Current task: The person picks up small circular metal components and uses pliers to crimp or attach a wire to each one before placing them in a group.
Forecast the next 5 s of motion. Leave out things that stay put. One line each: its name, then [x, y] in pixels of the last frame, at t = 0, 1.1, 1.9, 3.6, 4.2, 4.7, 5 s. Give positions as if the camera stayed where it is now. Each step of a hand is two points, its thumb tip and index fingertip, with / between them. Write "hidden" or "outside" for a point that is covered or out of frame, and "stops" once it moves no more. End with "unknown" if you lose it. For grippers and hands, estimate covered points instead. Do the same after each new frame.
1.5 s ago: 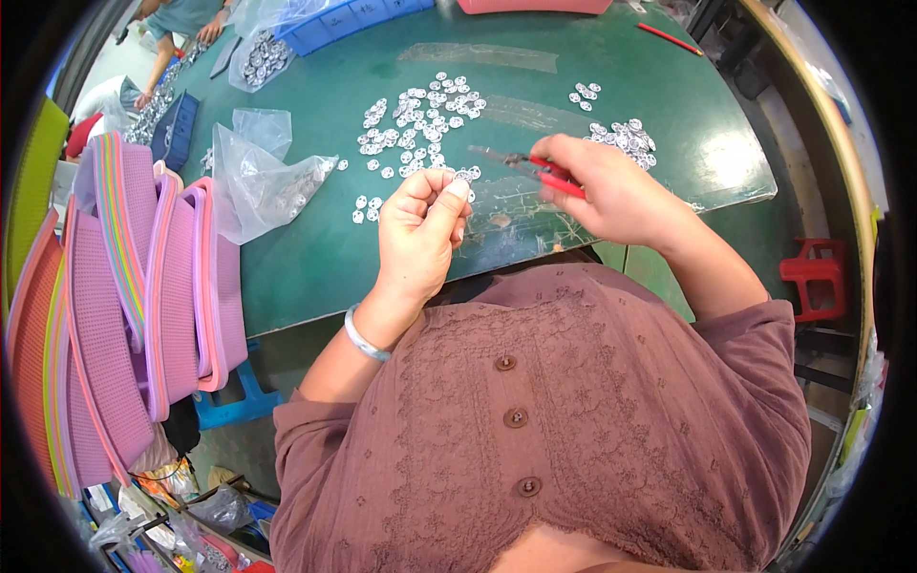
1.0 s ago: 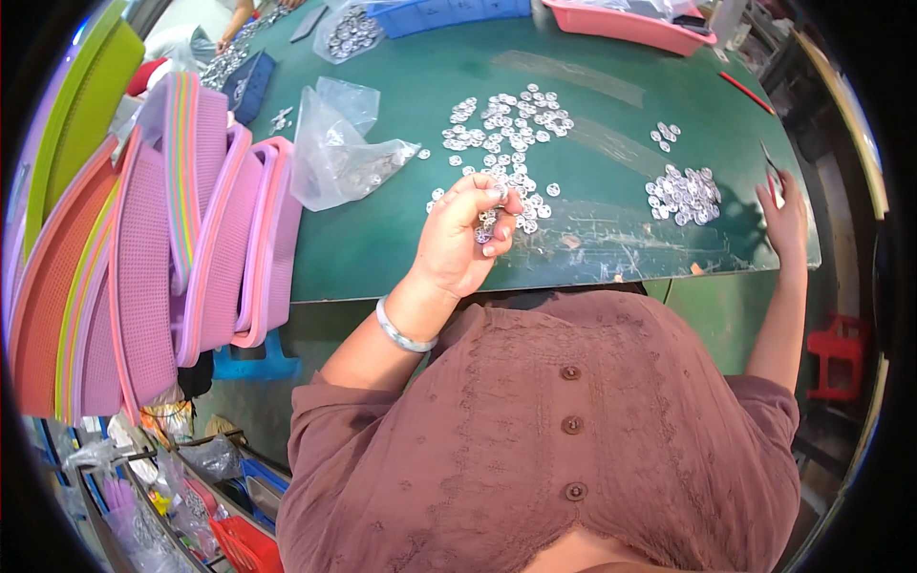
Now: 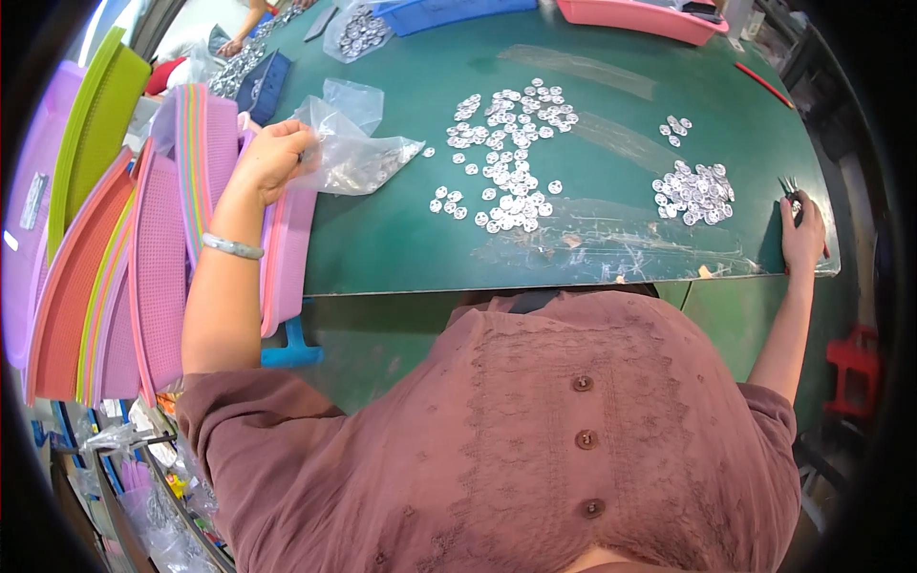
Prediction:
large pile of silver discs: [513, 150] [512, 156] [510, 189] [506, 173] stops
left hand: [315, 133]/[316, 138] [470, 158]/[460, 133] [449, 219]/[441, 194] [504, 181]/[510, 179] [506, 182]/[511, 164] [497, 180]/[512, 163] [488, 182]/[511, 166]
right hand: [788, 200]/[802, 191] [509, 113]/[510, 95] [487, 155]/[488, 144] [529, 174]/[526, 185] [527, 178]/[523, 180] [531, 183]/[532, 177] [559, 166]/[552, 159]

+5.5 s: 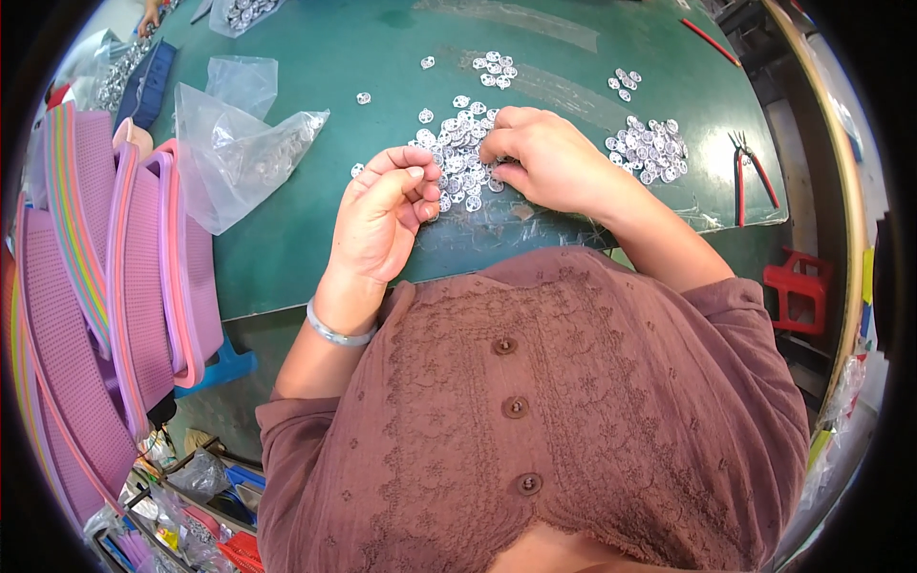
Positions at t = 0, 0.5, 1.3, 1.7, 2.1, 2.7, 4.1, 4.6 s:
small silver disc with wire: hidden [476, 178] [469, 169] [469, 167] [471, 170] [473, 172] [471, 160] [474, 158]
left hand: [416, 168]/[424, 157] [470, 177]/[473, 185] [455, 171]/[465, 177] [449, 164]/[473, 182] [452, 167]/[477, 187] [460, 175]/[478, 191] [456, 159]/[461, 160] [462, 160]/[468, 161]
right hand: [504, 166]/[496, 156] [485, 164]/[479, 163] [488, 162]/[480, 151] [481, 155]/[483, 157] [477, 152]/[473, 161] [476, 158]/[477, 170] [485, 164]/[481, 162] [484, 157]/[480, 161]

